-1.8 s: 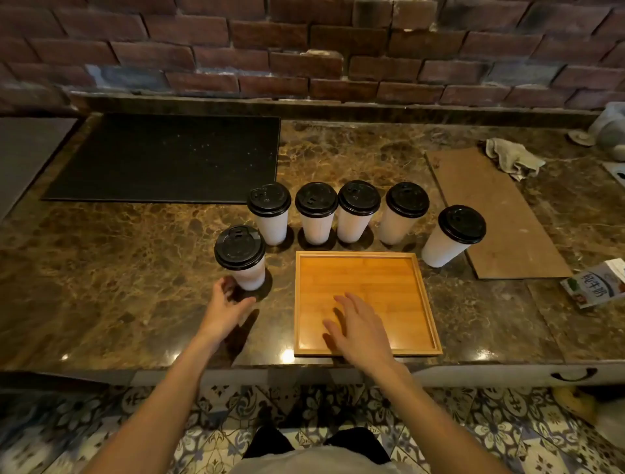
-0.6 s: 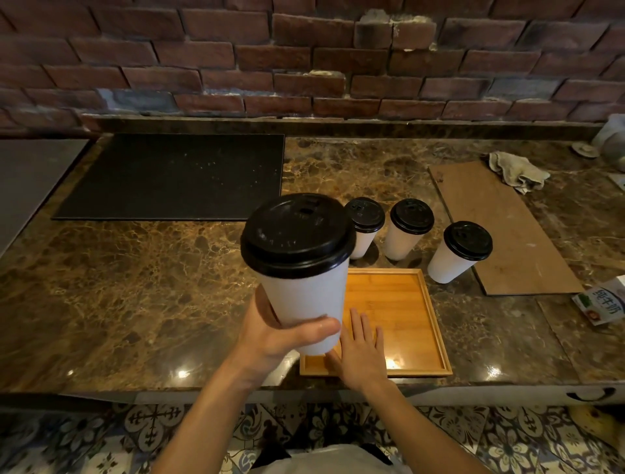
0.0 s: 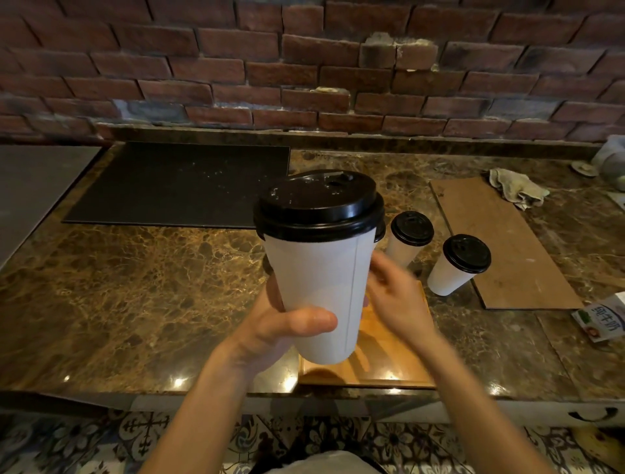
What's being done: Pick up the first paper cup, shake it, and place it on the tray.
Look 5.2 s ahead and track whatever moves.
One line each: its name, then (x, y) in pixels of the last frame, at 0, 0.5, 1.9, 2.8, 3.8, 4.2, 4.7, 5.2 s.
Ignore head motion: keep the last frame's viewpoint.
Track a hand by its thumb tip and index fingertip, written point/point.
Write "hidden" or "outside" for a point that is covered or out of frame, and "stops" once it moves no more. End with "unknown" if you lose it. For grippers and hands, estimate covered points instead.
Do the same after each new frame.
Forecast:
white paper cup with black lid: (320, 269) (341, 265) (334, 267) (332, 222) (327, 216) (349, 215) (358, 215) (369, 223)
left hand: (341, 317)/(357, 257) (377, 311)/(351, 245) (358, 307)/(356, 227) (372, 275)/(339, 203) (356, 266)/(350, 209) (369, 237)/(348, 203) (367, 262)/(366, 227) (375, 281)/(374, 242)
right hand: (353, 266)/(348, 247) (299, 191)/(305, 178) (291, 203)/(270, 191) (286, 137)/(278, 138) (349, 228)/(355, 169) (297, 225)/(370, 175) (313, 220)/(373, 168) (345, 231)/(347, 194)

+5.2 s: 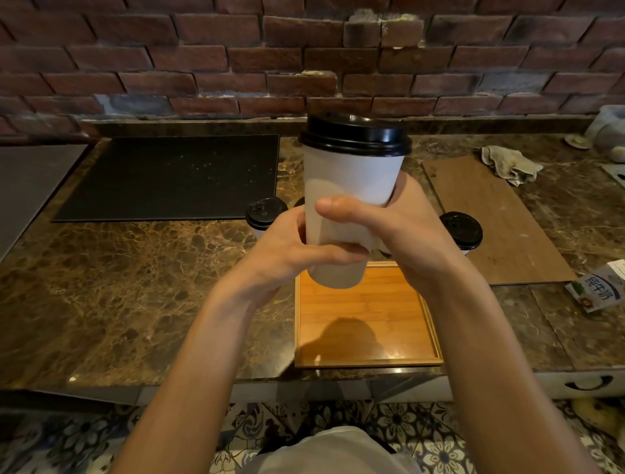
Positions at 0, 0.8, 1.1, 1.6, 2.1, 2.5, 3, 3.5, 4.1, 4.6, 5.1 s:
white paper cup with black lid: (349, 197) (341, 187) (344, 191) (352, 190) (353, 198) (355, 185) (357, 190) (362, 199) (359, 184) (356, 189) (363, 192)
left hand: (357, 255)/(356, 218) (365, 239)/(346, 195) (365, 243)/(348, 201) (370, 251)/(361, 209) (367, 257)/(357, 213) (365, 245)/(348, 205) (363, 252)/(350, 208) (371, 261)/(369, 227) (373, 247)/(353, 201) (368, 250)/(351, 207) (365, 259)/(370, 216)
right hand: (323, 206)/(326, 170) (306, 197)/(345, 154) (303, 196)/(349, 159) (325, 207)/(337, 167) (326, 209)/(337, 168) (308, 191)/(363, 147) (311, 199)/(367, 148) (332, 214)/(345, 171) (321, 190)/(366, 145) (318, 196)/(368, 151) (352, 205)/(348, 169)

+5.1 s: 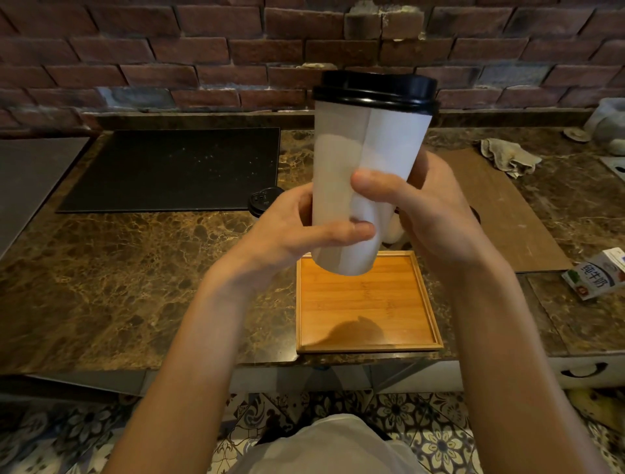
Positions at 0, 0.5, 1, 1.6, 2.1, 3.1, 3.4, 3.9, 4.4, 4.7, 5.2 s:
white paper cup with black lid: (363, 169) (354, 165) (357, 162) (374, 146) (364, 149) (363, 149) (365, 161) (356, 155) (361, 159) (363, 163) (351, 173)
left hand: (365, 232)/(370, 193) (367, 225)/(355, 181) (365, 227)/(348, 186) (377, 218)/(372, 176) (379, 224)/(362, 176) (384, 220)/(364, 171) (376, 217)/(372, 177) (367, 214)/(352, 173) (373, 224)/(358, 174) (379, 223)/(366, 175) (370, 233)/(364, 187)
right hand: (353, 179)/(349, 149) (333, 170)/(348, 136) (317, 175)/(367, 133) (346, 171)/(366, 128) (335, 174)/(358, 126) (335, 162)/(370, 120) (347, 177)/(355, 142) (331, 164)/(366, 132) (332, 169)/(375, 129) (345, 179)/(365, 138) (340, 190)/(350, 148)

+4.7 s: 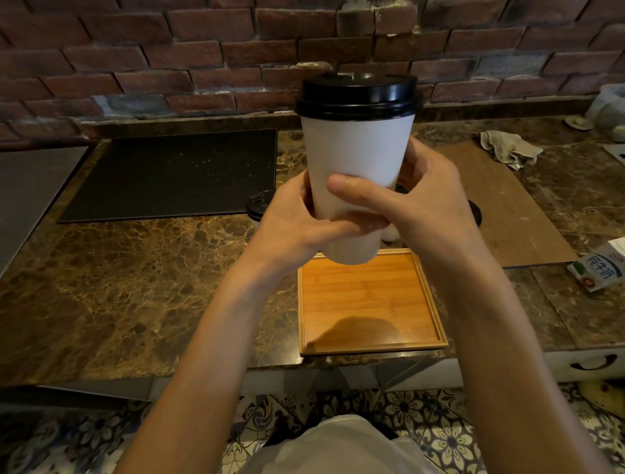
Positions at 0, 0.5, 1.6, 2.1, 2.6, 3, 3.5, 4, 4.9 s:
white paper cup with black lid: (355, 164) (343, 175) (349, 177) (350, 180) (343, 170) (349, 171) (351, 185) (346, 173) (349, 180)
left hand: (374, 225)/(359, 177) (364, 236)/(357, 189) (365, 244)/(362, 190) (368, 241)/(367, 192) (361, 225)/(350, 181) (362, 221)/(349, 178) (369, 240)/(371, 193) (359, 221)/(358, 189) (369, 229)/(362, 183)
right hand: (336, 182)/(356, 138) (331, 194)/(342, 150) (322, 197)/(344, 146) (331, 205)/(338, 156) (309, 186)/(351, 140) (324, 188)/(351, 141) (335, 210)/(341, 163) (313, 179)/(358, 137) (340, 193)/(344, 150)

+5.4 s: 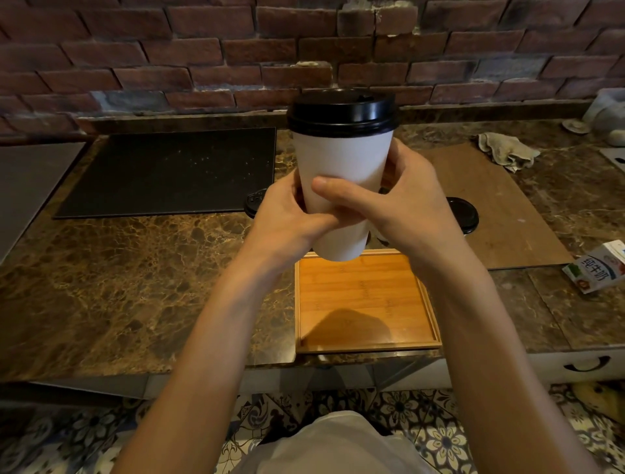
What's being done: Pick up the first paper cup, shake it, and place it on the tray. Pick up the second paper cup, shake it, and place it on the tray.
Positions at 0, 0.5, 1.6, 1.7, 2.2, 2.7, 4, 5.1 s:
white paper cup with black lid: (341, 173) (342, 172) (349, 259) (347, 258) (325, 248) (314, 243) (314, 260) (314, 260)
white paper cup with black lid: (254, 204) (254, 204) (254, 204) (254, 204) (254, 204) (254, 204) (271, 214) (339, 204)
left hand: (357, 213)/(344, 174) (348, 222)/(336, 169) (283, 297)/(267, 275) (282, 297)/(267, 274) (282, 295)/(267, 275) (282, 295)/(267, 276) (282, 299)/(266, 284) (293, 290)/(284, 273)
right hand: (318, 181)/(346, 138) (314, 184)/(348, 138) (327, 277)/(356, 241) (325, 275)/(354, 240) (307, 266)/(331, 232) (295, 260)/(322, 228) (247, 225)/(284, 216) (304, 238)/(343, 184)

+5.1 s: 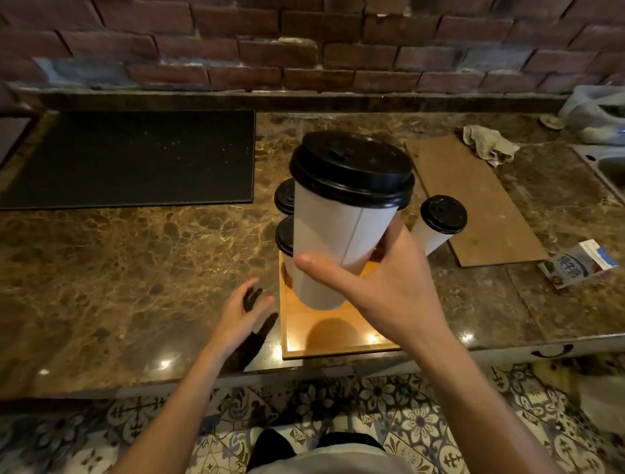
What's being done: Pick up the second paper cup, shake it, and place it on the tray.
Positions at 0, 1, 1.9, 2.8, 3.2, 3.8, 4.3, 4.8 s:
white paper cup with black lid: (342, 220) (350, 231) (362, 224) (374, 192) (381, 185) (379, 186) (366, 190) (373, 188)
left hand: (280, 296)/(269, 276) (385, 278)/(333, 213) (405, 280)/(368, 201) (412, 247)/(373, 174) (413, 245)/(372, 162) (405, 249)/(391, 175) (395, 246)/(352, 158) (381, 243)/(351, 174)
right hand: (305, 264)/(344, 194) (348, 139)/(340, 135) (318, 146)/(307, 143) (338, 99)/(323, 100) (344, 84)/(338, 98) (346, 102)/(327, 97) (461, 72)/(429, 45) (338, 192)/(377, 158)

